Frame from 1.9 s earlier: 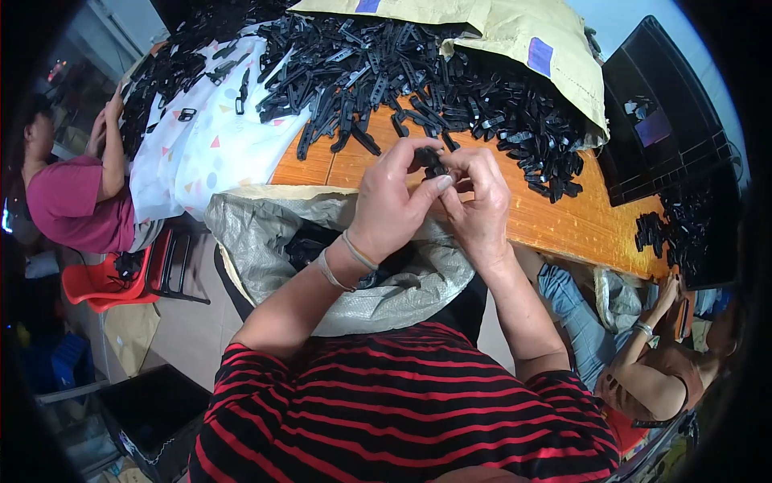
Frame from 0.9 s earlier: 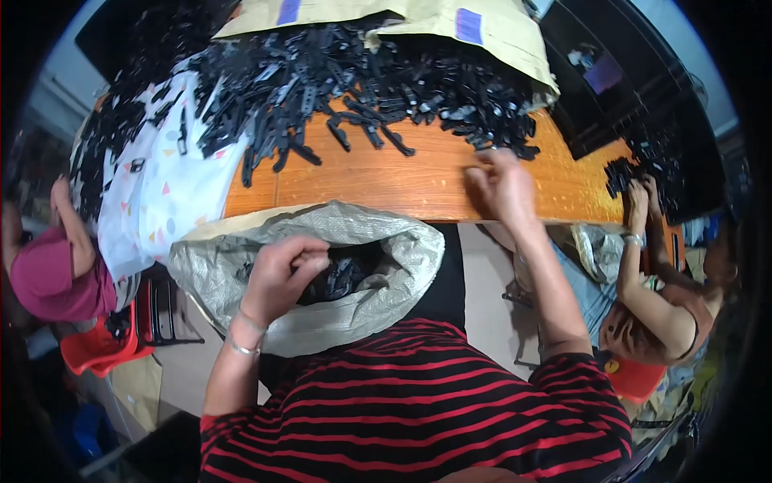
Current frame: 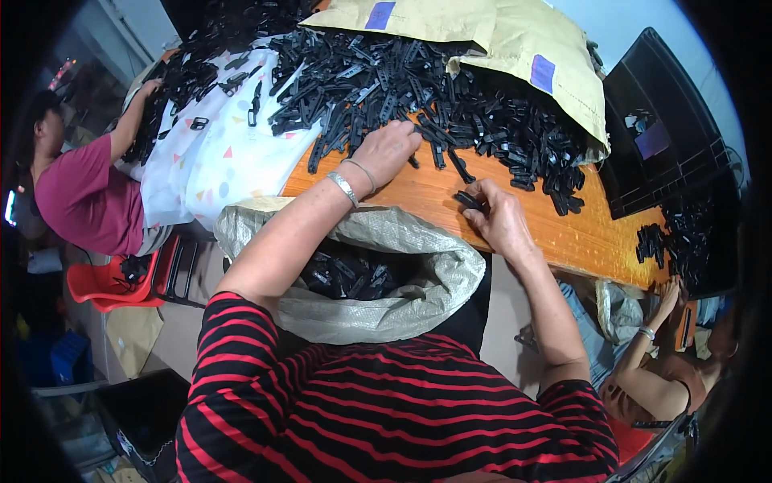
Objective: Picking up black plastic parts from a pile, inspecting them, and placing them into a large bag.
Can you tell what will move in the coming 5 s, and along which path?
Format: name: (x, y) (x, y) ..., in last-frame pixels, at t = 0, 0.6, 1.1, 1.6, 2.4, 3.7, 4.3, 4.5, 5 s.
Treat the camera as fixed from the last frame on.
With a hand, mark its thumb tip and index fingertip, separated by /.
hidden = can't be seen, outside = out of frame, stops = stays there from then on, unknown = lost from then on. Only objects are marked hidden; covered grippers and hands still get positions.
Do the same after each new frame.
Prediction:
long black plastic clip part: (413, 159) (431, 159) (422, 157) (419, 167) (388, 217) hidden hidden hidden hidden
short black plastic clip part: (469, 202) (446, 160) (439, 165) (431, 175) (392, 218) hidden hidden hidden hidden
long black plastic clip part: hidden hidden hidden hidden (439, 156) (430, 163) (420, 156) (431, 168) (433, 175)
short black plastic clip part: hidden hidden hidden hidden hidden (500, 186) (483, 195) (483, 196) (455, 185)
left hand: (407, 150)/(408, 146) (438, 169)/(439, 154) (428, 169)/(430, 138) (437, 184)/(428, 144) (404, 223)/(402, 211) (423, 161)/(427, 155) (421, 163)/(418, 150) (435, 178)/(436, 162) (440, 184)/(445, 170)
right hand: (470, 210)/(473, 192) (447, 172)/(448, 155) (442, 177)/(443, 157) (434, 184)/(436, 161) (387, 235)/(394, 202) (506, 191)/(507, 181) (491, 203)/(495, 191) (490, 202)/(495, 190) (452, 190)/(455, 174)

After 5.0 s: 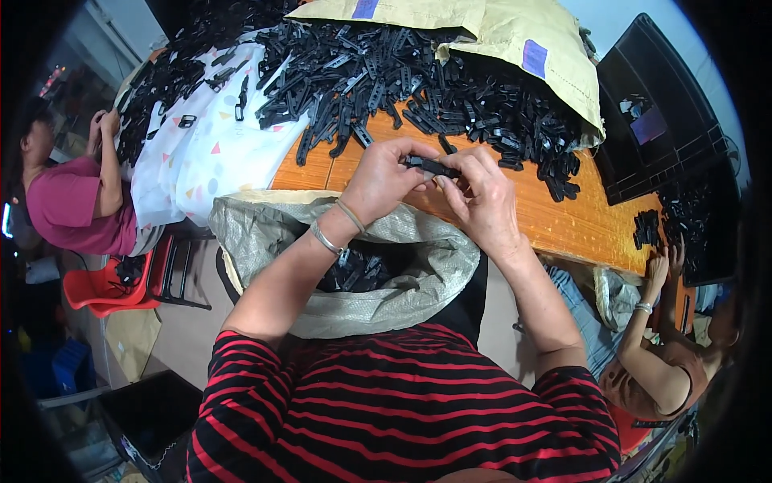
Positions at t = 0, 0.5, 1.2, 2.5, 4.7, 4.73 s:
long black plastic clip part: (448, 145) (448, 145) (448, 145) (450, 154) (410, 207) (405, 211)
short black plastic clip part: hidden hidden hidden (488, 176) (418, 208) (412, 212)
left hand: (432, 173)/(437, 158) (433, 178)/(435, 157) (434, 181)/(435, 143) (453, 158)/(443, 148) (431, 214)/(429, 199) (424, 220)/(422, 205)
right hand: (444, 179)/(447, 162) (442, 185)/(446, 166) (435, 189)/(446, 175) (496, 183)/(498, 172) (409, 231)/(430, 212) (403, 239)/(424, 219)

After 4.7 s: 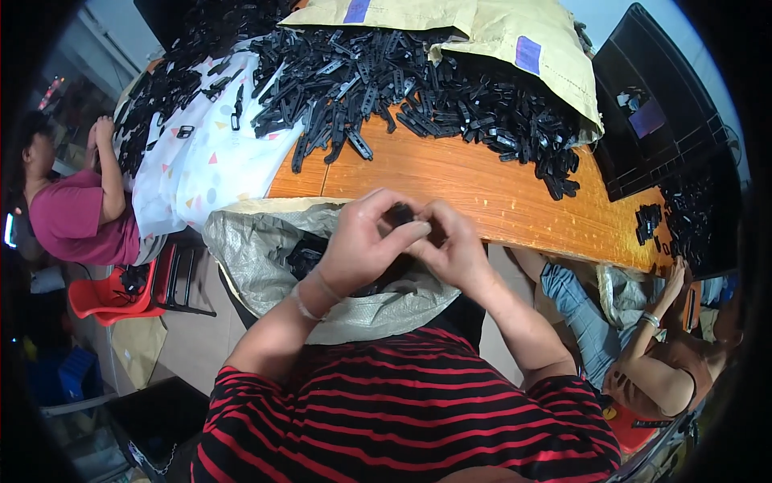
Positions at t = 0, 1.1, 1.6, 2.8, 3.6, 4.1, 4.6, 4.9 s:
long black plastic clip part: hidden (405, 142) (429, 145) (409, 146) (414, 162) hidden hidden hidden
short black plastic clip part: hidden (482, 143) (441, 145) (427, 155) (422, 165) hidden hidden hidden
left hand: (417, 224)/(415, 209) (400, 145)/(391, 139) (426, 147)/(431, 144) (420, 160)/(419, 134) (431, 172)/(428, 155) (389, 223)/(380, 204) (407, 134)/(411, 122) (402, 139)/(399, 128)
right hand: (399, 243)/(419, 223) (489, 151)/(493, 138) (434, 150)/(440, 141) (427, 168)/(432, 157) (421, 180)/(435, 154) (388, 262)/(399, 236) (467, 162)/(466, 149) (465, 166)/(464, 154)

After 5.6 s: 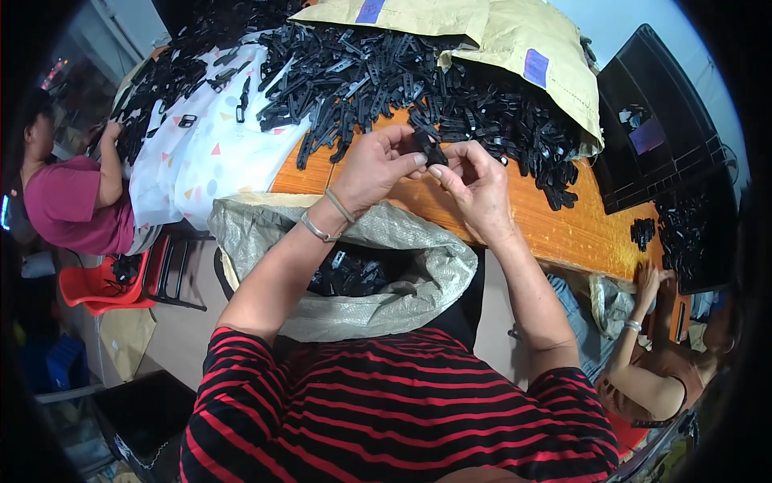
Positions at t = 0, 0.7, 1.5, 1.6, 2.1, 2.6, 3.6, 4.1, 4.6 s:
long black plastic clip part: (423, 144) (420, 150) (430, 172) (426, 169) hidden hidden hidden hidden hidden
short black plastic clip part: (437, 157) (437, 155) (440, 172) (437, 171) hidden hidden hidden hidden hidden
short black plastic clip part: hidden hidden hidden hidden hidden (489, 171) (469, 177) (457, 149) (440, 161)
left hand: (425, 162)/(428, 143) (430, 163)/(425, 144) (444, 182)/(435, 162) (441, 182)/(433, 165) (387, 224)/(380, 216) (419, 139)/(425, 133) (408, 147)/(407, 136) (437, 156)/(435, 144) (435, 169)/(435, 150)
right hand: (435, 168)/(445, 157) (441, 169)/(444, 156) (431, 179)/(441, 152) (427, 182)/(437, 152) (483, 185)/(482, 175) (490, 176)/(490, 166) (476, 179)/(472, 167) (461, 160)/(461, 149) (438, 169)/(446, 159)

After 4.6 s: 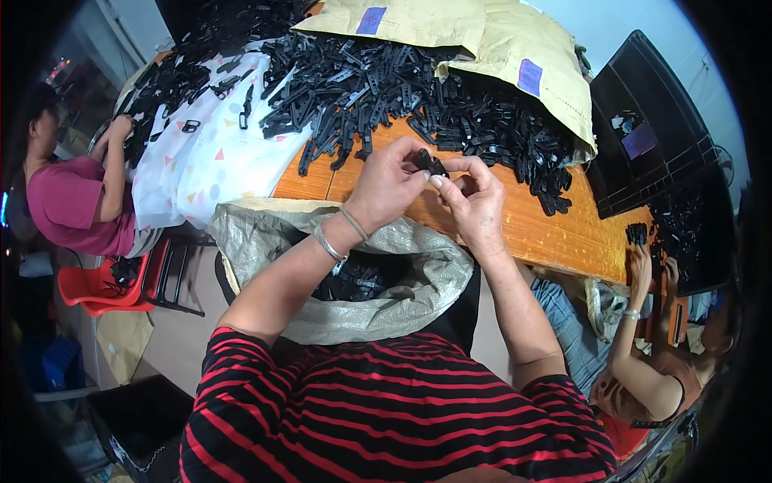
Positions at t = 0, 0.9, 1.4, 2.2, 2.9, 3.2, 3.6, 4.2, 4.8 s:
long black plastic clip part: (422, 159) (390, 214) hidden hidden hidden hidden hidden hidden hidden
short black plastic clip part: (437, 168) (397, 213) hidden hidden hidden hidden hidden hidden hidden
long black plastic clip part: hidden (371, 165) (374, 169) (389, 166) (389, 158) (394, 166) (395, 169) (364, 211) hidden
short black plastic clip part: hidden hidden hidden (446, 157) (407, 166) (403, 174) (405, 170) (373, 211) hidden
left hand: (431, 175)/(432, 158) (406, 223)/(399, 211) (371, 176)/(374, 167) (392, 173)/(391, 159) (401, 169)/(404, 152) (407, 181)/(403, 155) (409, 180)/(401, 169) (386, 215)/(379, 214) (348, 160)/(335, 158)
right hand: (435, 176)/(442, 167) (394, 234)/(402, 202) (451, 167)/(454, 157) (453, 164)/(455, 154) (412, 177)/(415, 162) (409, 183)/(413, 165) (405, 188)/(410, 160) (379, 235)/(390, 224) (448, 161)/(445, 146)

